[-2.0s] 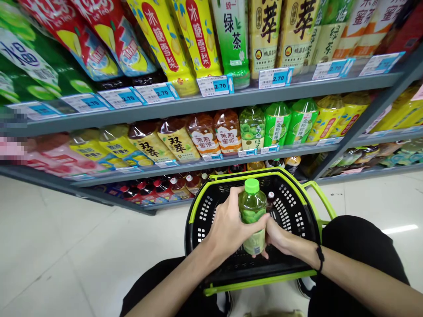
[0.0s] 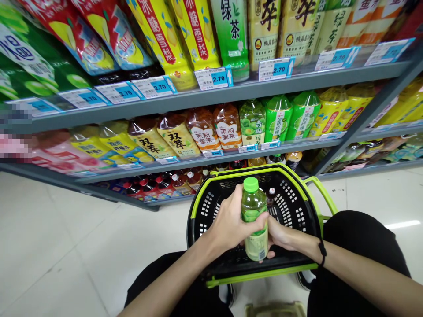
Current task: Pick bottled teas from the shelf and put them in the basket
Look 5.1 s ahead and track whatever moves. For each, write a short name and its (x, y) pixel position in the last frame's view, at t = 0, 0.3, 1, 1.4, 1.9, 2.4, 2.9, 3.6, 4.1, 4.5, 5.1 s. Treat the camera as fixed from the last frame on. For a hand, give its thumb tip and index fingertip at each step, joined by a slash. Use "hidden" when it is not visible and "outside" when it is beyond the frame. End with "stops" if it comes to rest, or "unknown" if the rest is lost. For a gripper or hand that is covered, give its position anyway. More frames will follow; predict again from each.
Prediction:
right hand: (253, 207)/(236, 236) (255, 209)/(238, 240) (254, 206)/(238, 240) (254, 208)/(240, 241) (254, 208)/(238, 240) (254, 206)/(238, 239) (255, 212)/(238, 250) (252, 214)/(238, 245) stops

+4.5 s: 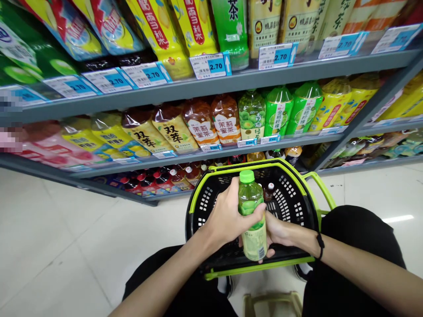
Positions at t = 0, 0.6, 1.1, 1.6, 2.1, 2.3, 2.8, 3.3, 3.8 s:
left hand: (261, 206)/(245, 195) (261, 206)/(246, 193) (261, 206)/(246, 193) (261, 206)/(246, 194) (259, 200)/(245, 189) (253, 193)/(239, 184) (254, 194)/(241, 185) (253, 194)/(241, 186) (252, 190)/(238, 185)
right hand: (251, 209)/(235, 240) (251, 205)/(235, 240) (251, 205)/(235, 240) (251, 206)/(235, 239) (252, 201)/(236, 229) (251, 200)/(235, 222) (254, 199)/(235, 224) (252, 201)/(235, 223) (250, 200)/(233, 224)

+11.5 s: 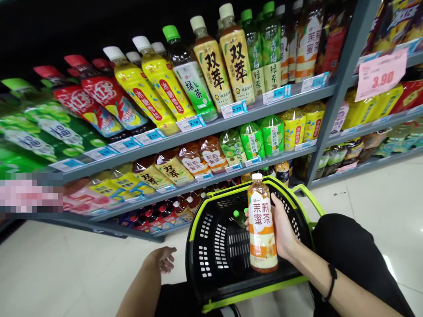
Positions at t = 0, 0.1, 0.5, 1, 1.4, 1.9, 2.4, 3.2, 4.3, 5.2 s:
orange-label jasmine honey tea bottle: (261, 225) (261, 224) (259, 220) (253, 223) (236, 218) (228, 222) (233, 223) (228, 214) (224, 215) (228, 214)
left hand: (179, 247)/(175, 260) (179, 247)/(175, 259) (187, 240)/(182, 253) (248, 211)/(247, 193) (230, 199)/(227, 188) (216, 201)/(224, 184) (203, 187)/(225, 184) (189, 187)/(217, 180) (192, 188)/(208, 184) (209, 186)/(216, 194)
right hand: (267, 192)/(251, 208) (260, 200)/(253, 208) (244, 220)/(255, 204) (239, 225)/(254, 203) (238, 222)/(236, 217) (230, 242)/(232, 225) (238, 225)/(232, 230) (236, 231)/(244, 204) (243, 217)/(235, 222) (249, 213)/(226, 252)

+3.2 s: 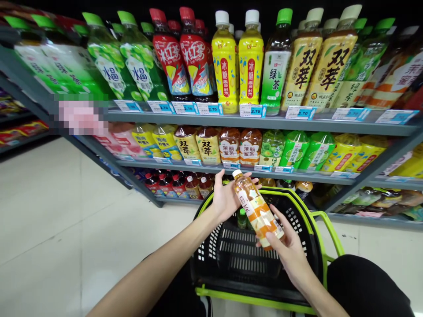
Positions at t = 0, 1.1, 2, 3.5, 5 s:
orange-label jasmine honey tea bottle: (256, 210) (256, 210) (258, 211) (254, 209) (284, 234)
left hand: (225, 169)/(251, 173) (234, 172)/(248, 174) (245, 177)/(246, 187) (250, 189)/(246, 192) (281, 225)/(276, 226)
right hand: (267, 231)/(271, 207) (277, 220)/(260, 222) (287, 219)/(252, 247) (268, 243)/(270, 212) (312, 246)/(311, 245)

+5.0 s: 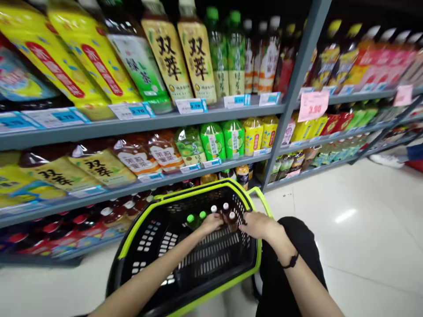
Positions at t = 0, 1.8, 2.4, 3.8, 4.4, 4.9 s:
orange-label jasmine honey tea bottle: (232, 222) (217, 227) stops
orange-label jasmine honey tea bottle: (268, 58) (268, 30) (180, 221) (177, 196) (165, 202) (168, 200)
left hand: (227, 215)/(224, 218) (173, 205)/(180, 208) (179, 203)/(175, 207) (152, 193)/(155, 181) (137, 196)/(157, 180) (150, 194)/(152, 181)
right hand: (241, 225)/(244, 223) (226, 16)/outside (164, 226)/(185, 181) (191, 196)/(171, 217) (177, 207)/(174, 213) (173, 211)/(182, 204)

